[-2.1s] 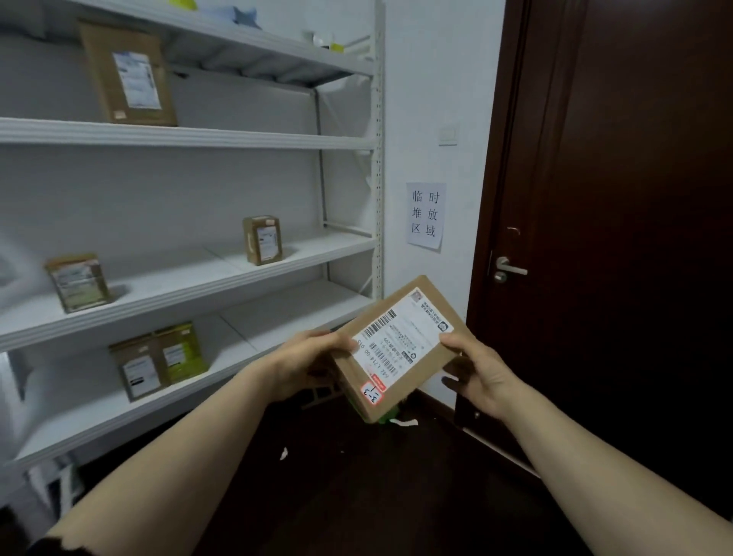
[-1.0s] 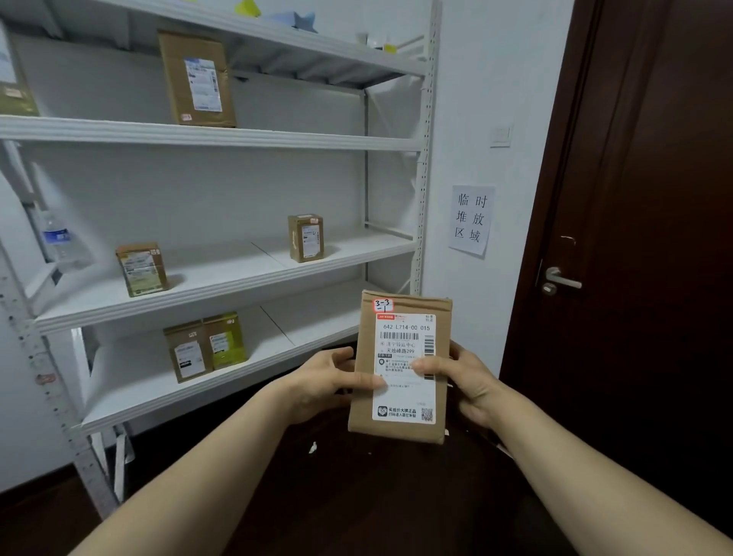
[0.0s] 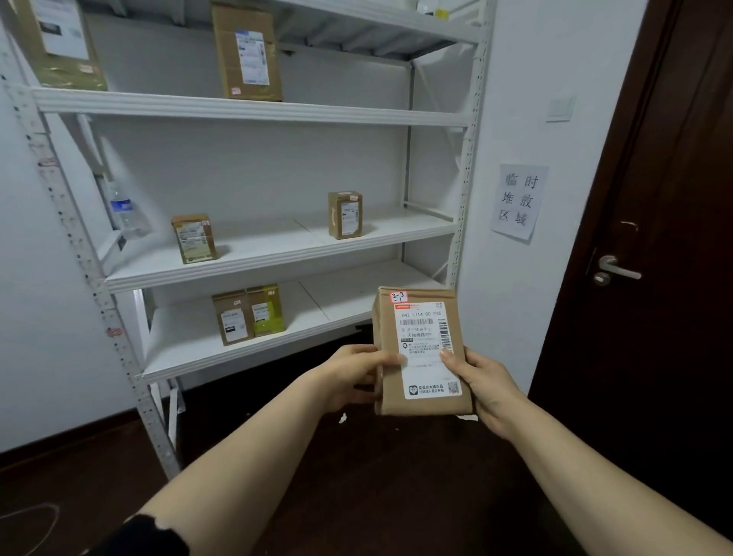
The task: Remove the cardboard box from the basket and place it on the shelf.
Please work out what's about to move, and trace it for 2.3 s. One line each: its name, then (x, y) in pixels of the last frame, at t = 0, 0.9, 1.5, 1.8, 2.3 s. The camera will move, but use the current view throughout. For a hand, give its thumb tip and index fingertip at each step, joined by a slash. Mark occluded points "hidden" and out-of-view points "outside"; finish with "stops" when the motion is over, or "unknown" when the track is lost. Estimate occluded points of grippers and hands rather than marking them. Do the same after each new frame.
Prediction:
cardboard box with red-marked white label: (420, 352) (402, 368) (335, 343) (308, 322) (260, 331)
left hand: (407, 365)/(393, 352) (391, 382)/(357, 365) (322, 354)/(309, 327) (301, 326)/(290, 313) (253, 338)/(234, 331)
right hand: (438, 354)/(436, 341) (418, 371)/(414, 360) (342, 339)/(344, 329) (315, 316)/(318, 310) (270, 321)/(258, 296)

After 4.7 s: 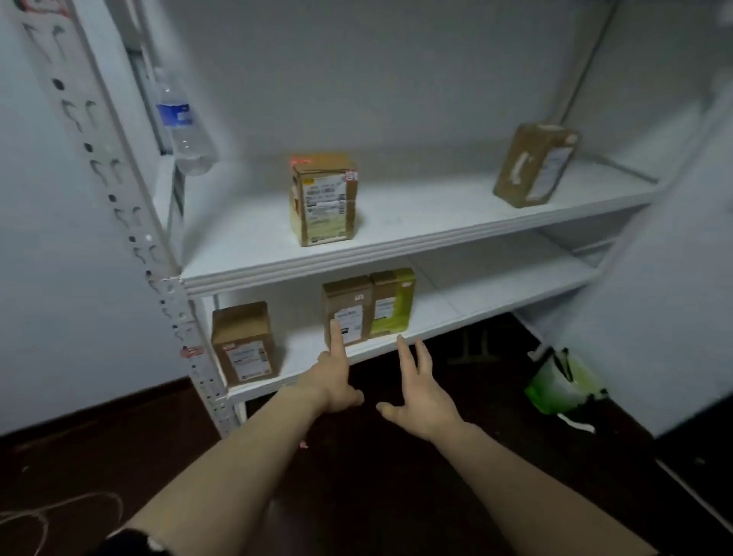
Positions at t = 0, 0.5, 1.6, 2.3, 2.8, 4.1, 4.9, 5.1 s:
left hand: (363, 396)/(335, 316) outside unknown
right hand: (377, 403)/(399, 334) outside unknown

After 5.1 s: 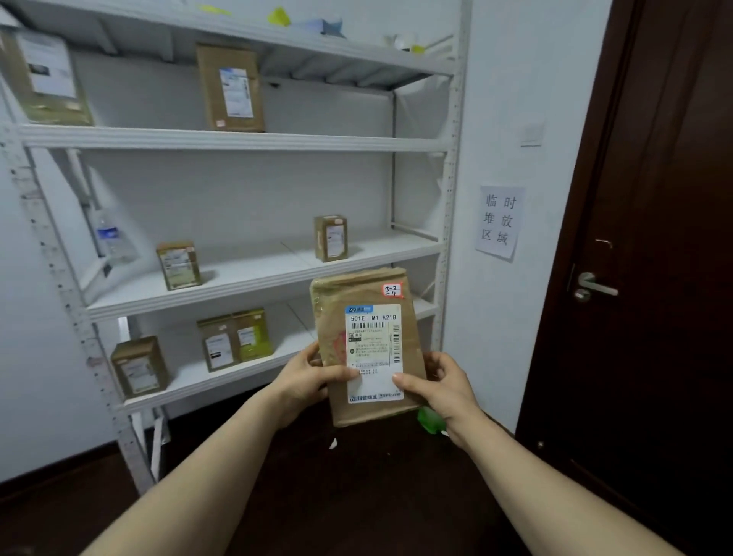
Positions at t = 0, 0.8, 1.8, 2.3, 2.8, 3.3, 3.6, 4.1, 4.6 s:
taped cardboard box with blue-marked label: (368, 346) (312, 350) (308, 367) (276, 313) (262, 265) (261, 246) stops
left hand: (362, 379)/(349, 348) (307, 378)/(286, 349) (299, 387)/(287, 376) (270, 327)/(261, 321) (250, 283)/(247, 273) (254, 263)/(244, 249) (253, 268)/(248, 259) (250, 271)/(247, 268) (267, 300)/(268, 295)
right hand: (390, 381)/(413, 359) (336, 382)/(356, 357) (328, 378)/(338, 359) (289, 326)/(296, 316) (264, 288)/(272, 279) (267, 263)/(271, 256) (267, 264)/(270, 258) (267, 264)/(275, 258) (287, 291)/(304, 287)

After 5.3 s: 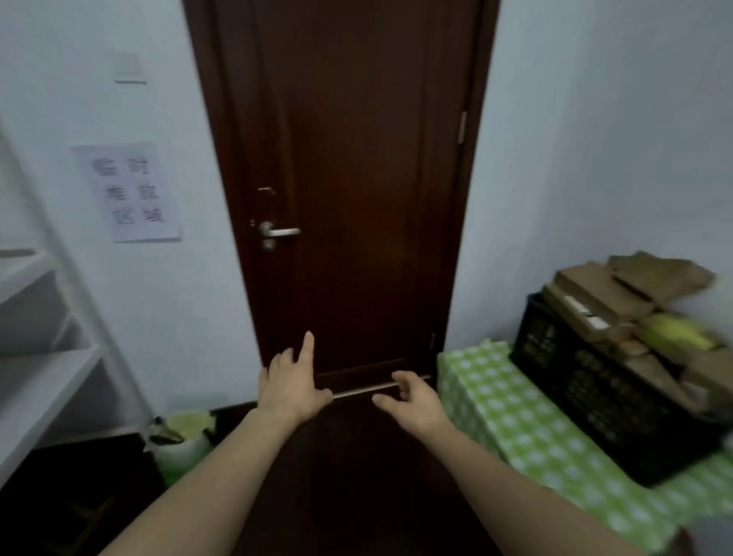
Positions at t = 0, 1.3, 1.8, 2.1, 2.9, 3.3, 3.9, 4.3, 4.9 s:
small cardboard box with large white label: (661, 277) (666, 254) (693, 243) (684, 244) (405, 311) (115, 515) outside outside outside
left hand: (331, 390)/(305, 328) (617, 297)/(562, 275) (612, 261)/(593, 271) (619, 248)/(589, 269) (345, 336)/(319, 337) (24, 527)/(48, 513) outside outside outside
right hand: (374, 396)/(392, 372) (661, 274)/(714, 288) (666, 284)/(695, 269) (639, 293)/(651, 255) (362, 329)/(345, 329) (158, 466)/(122, 465) outside outside outside

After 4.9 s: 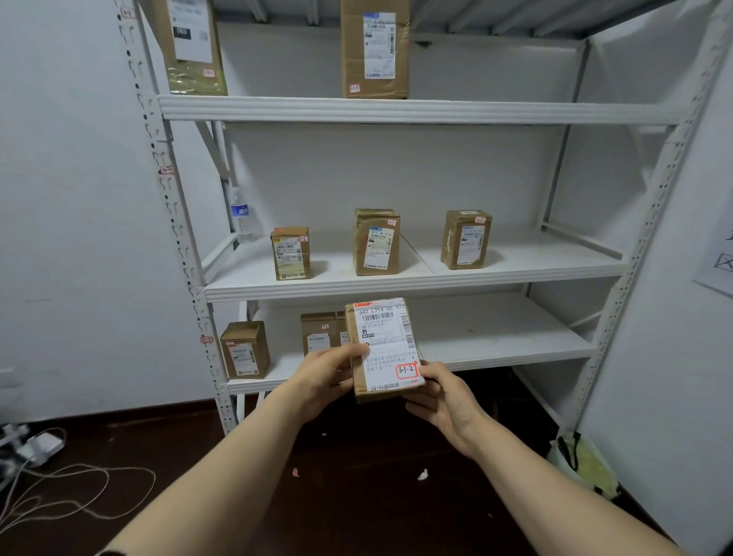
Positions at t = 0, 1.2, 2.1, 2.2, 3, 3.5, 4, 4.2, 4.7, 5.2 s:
small cardboard box with large white label: (384, 349) (362, 369) (300, 304) (278, 249) (255, 53) (258, 63) (251, 68) (247, 68) (241, 68) (239, 66)
left hand: (368, 351)/(372, 354) (349, 368)/(350, 371) (288, 304)/(293, 299) (265, 252)/(267, 247) (191, 101)/(194, 80) (208, 118)/(204, 92) stops
right hand: (415, 369)/(401, 365) (393, 391)/(382, 385) (308, 334)/(316, 311) (288, 278)/(297, 256) (258, 74)/(276, 56) (260, 80)/(270, 69) (262, 88)/(265, 77) (261, 88)/(260, 81) (266, 78)/(261, 82) (275, 83)/(277, 83)

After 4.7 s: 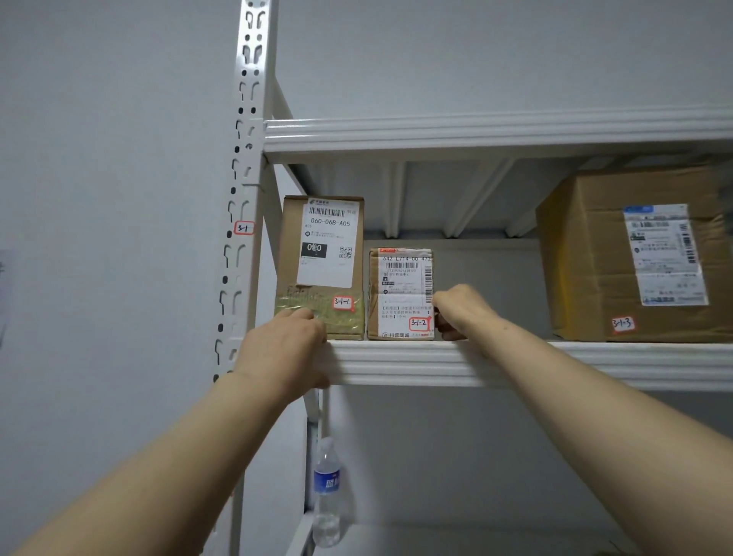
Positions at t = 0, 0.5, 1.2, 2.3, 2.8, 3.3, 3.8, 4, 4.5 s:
left hand: (338, 372)/(327, 333) (332, 374)/(322, 334) outside/(549, 539) unknown
right hand: (437, 307)/(426, 313) (452, 315)/(450, 313) outside unknown

